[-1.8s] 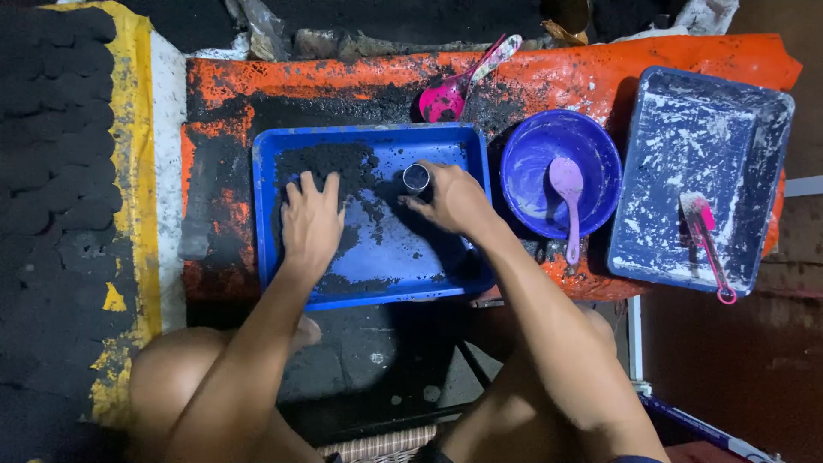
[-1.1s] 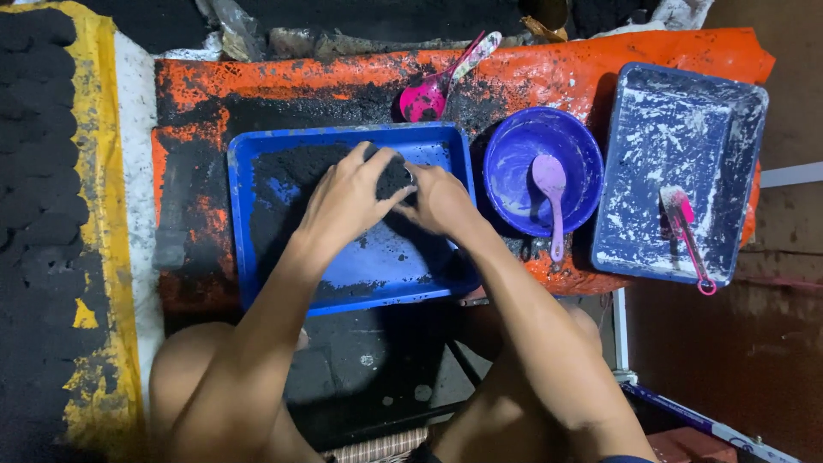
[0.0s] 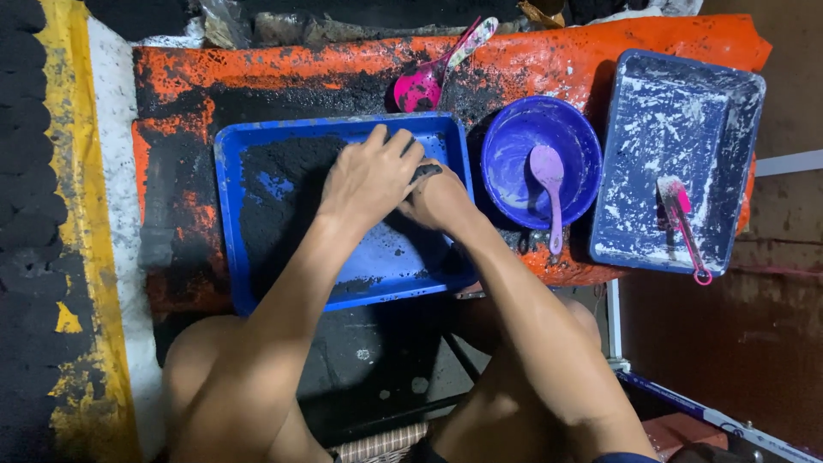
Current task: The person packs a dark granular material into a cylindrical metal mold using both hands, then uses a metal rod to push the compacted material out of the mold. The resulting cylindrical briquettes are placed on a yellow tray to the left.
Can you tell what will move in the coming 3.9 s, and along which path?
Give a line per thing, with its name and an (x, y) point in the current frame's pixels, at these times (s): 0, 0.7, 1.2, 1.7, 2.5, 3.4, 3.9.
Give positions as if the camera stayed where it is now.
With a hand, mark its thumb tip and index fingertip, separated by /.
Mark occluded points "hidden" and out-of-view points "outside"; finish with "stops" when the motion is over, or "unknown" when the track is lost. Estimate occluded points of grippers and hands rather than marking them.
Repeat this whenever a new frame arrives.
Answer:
cylindrical metal tube mold: (418, 184) (397, 179) (398, 237) (398, 240) (414, 223) (392, 247) (395, 249)
dark metal plunger rod: (159, 210) (159, 210) (159, 210) (159, 210) (159, 210) (160, 211) (156, 176)
left hand: (413, 172)/(410, 153) (364, 198)/(344, 138) (355, 217)/(356, 197) (387, 220)/(381, 199) (388, 245)/(391, 199) (190, 211)/(163, 191) (183, 225)/(109, 167)
right hand: (397, 195)/(410, 189) (388, 203)/(395, 186) (379, 259)/(392, 238) (378, 265)/(395, 245) (399, 243)/(415, 231) (378, 273)/(396, 259) (378, 277)/(394, 253)

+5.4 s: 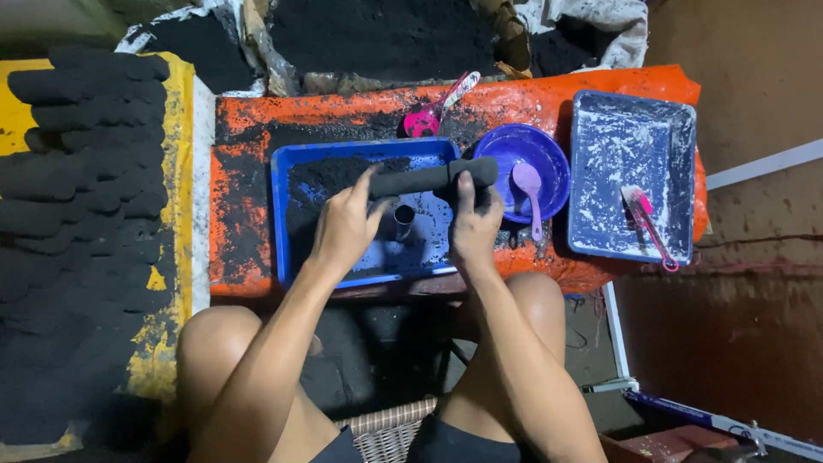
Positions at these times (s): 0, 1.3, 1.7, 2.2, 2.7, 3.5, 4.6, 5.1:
dark metal plunger rod: (432, 177) (427, 201) (416, 191) (418, 191) (411, 203) stops
left hand: (388, 204)/(378, 172) (405, 239)/(408, 205) (412, 233)/(409, 211) (414, 225)/(408, 219) (408, 237)/(405, 227) (421, 233)/(412, 224) (417, 235)/(415, 220) (415, 236)/(411, 224)
right hand: (461, 171)/(452, 183) (430, 193)/(446, 176) (407, 195)/(425, 173) (412, 207)/(422, 174) (424, 215)/(409, 188) (421, 216)/(416, 199) (416, 205)/(418, 204) (425, 203)/(422, 214)

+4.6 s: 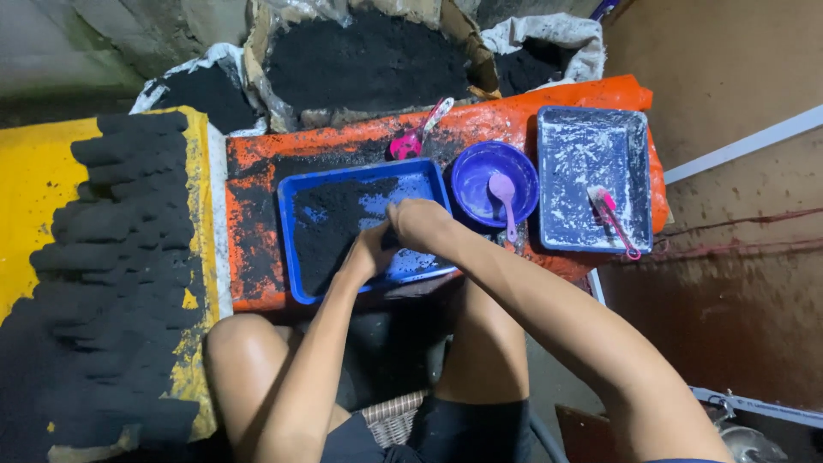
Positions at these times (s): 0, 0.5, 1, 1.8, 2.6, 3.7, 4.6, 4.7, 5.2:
left hand: (402, 247)/(399, 234) (400, 248)/(396, 238) (397, 249)/(390, 245) (395, 246)/(390, 244) (395, 244)/(388, 250) (403, 247)/(395, 243) stops
right hand: (399, 222)/(400, 221) (406, 220)/(405, 229) (396, 230)/(399, 230) (396, 225)/(392, 219) (393, 224)/(379, 227) (399, 222)/(398, 227) (397, 223)/(389, 228) (402, 226)/(392, 226) (399, 234)/(399, 227)

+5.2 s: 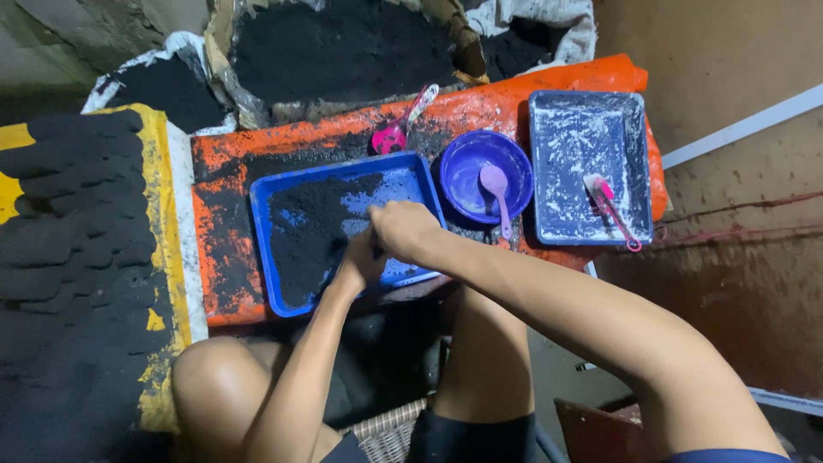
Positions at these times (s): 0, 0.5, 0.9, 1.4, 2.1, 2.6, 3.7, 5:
right hand: (385, 235)/(385, 228) (380, 228)/(379, 236) (389, 227)/(386, 229) (381, 220)/(389, 232) (390, 219)/(391, 224) (377, 225)/(379, 228) (381, 232)/(383, 230) (391, 223)/(392, 226)

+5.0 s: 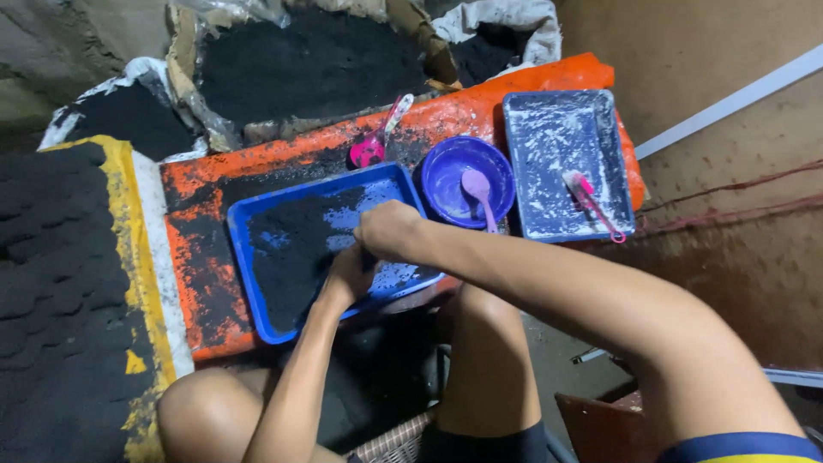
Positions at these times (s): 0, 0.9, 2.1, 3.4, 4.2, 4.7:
right hand: (375, 237)/(377, 240) (370, 248)/(372, 253) (376, 243)/(379, 254) (375, 247)/(372, 248) (359, 247)/(366, 255) (371, 247)/(369, 249)

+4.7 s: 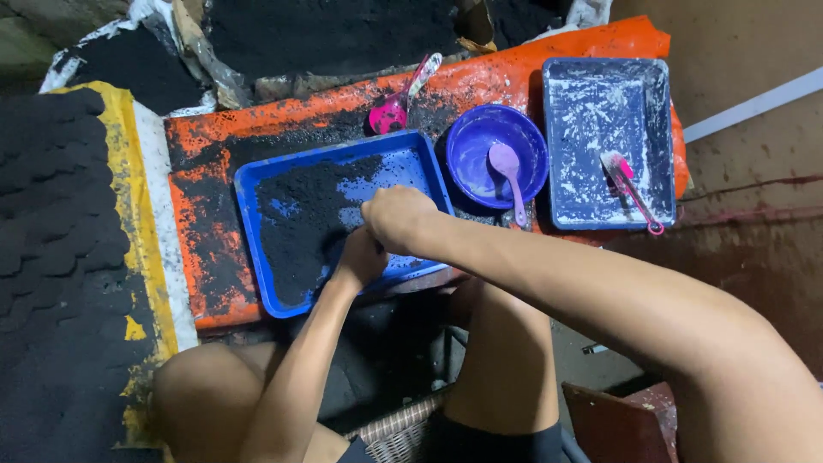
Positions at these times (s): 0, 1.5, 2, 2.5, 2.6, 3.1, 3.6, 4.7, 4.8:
cylindrical metal tube mold: (375, 248) (334, 218) (328, 210) (343, 189) (355, 177) (355, 153) stops
dark metal plunger rod: (381, 237) (387, 211) (380, 205) (396, 184) (405, 174) (412, 160) stops
left hand: (382, 252)/(383, 243) (352, 208)/(360, 202) (344, 197)/(349, 204) (373, 206)/(372, 169) (357, 180)/(341, 147) (335, 171)/(311, 142) (337, 170)/(310, 137) (323, 157)/(308, 147) (322, 158)/(309, 147)
right hand: (390, 228)/(387, 230) (393, 228)/(391, 196) (390, 220)/(383, 191) (399, 195)/(395, 171) (403, 187)/(403, 163) (408, 167)/(406, 156) stops

